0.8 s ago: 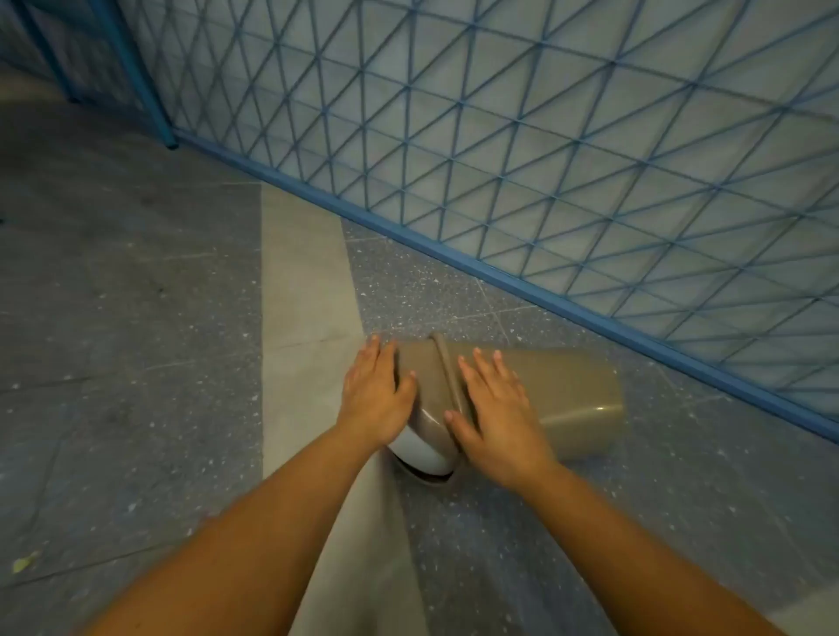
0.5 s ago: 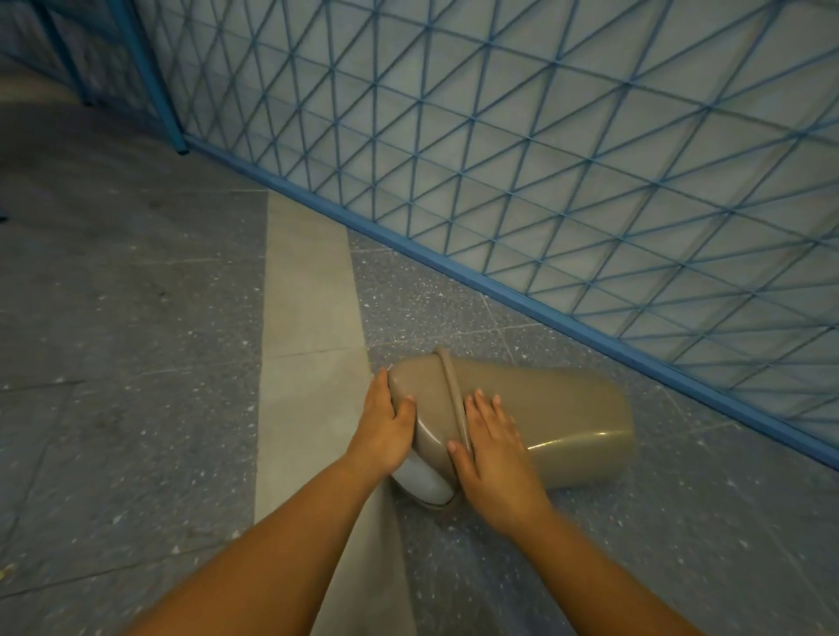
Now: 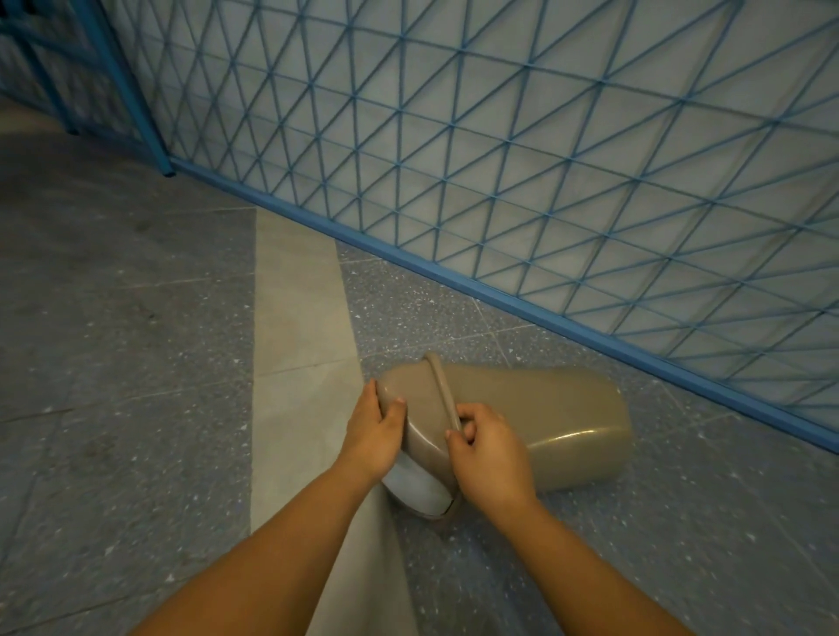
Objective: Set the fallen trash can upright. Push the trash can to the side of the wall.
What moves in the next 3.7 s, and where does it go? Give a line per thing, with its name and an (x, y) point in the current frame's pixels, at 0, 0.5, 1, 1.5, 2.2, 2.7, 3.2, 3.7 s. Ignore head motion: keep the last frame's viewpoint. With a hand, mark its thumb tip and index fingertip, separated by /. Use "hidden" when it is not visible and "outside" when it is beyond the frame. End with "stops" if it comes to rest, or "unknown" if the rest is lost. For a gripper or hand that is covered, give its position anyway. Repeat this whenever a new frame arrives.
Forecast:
brown trash can with white swing lid: (505, 428) (484, 371) (560, 383) (573, 389) (570, 392) (593, 409) (638, 381) (649, 345)
left hand: (400, 396)/(384, 377) (512, 307)/(503, 250) (656, 347)/(661, 284) (641, 324)/(642, 272) (487, 350)/(489, 360) (504, 371)/(519, 379) (563, 337)/(564, 342) (582, 298)/(578, 296)
right hand: (450, 427)/(450, 411) (560, 371)/(552, 352) (655, 413)/(630, 390) (658, 426)/(640, 412) (665, 427)/(651, 421) (694, 451)/(682, 444) (759, 421)/(762, 404) (761, 368)/(754, 353)

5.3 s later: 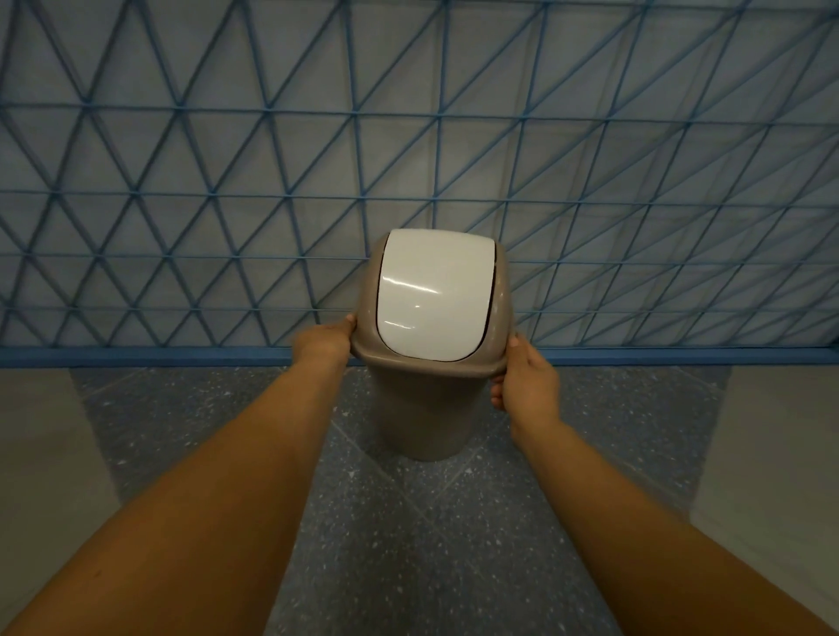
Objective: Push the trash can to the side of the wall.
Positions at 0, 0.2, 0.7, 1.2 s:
right hand: (515, 337)/(498, 338) (516, 327)/(504, 339) (509, 322)/(499, 337) (511, 322)/(499, 341)

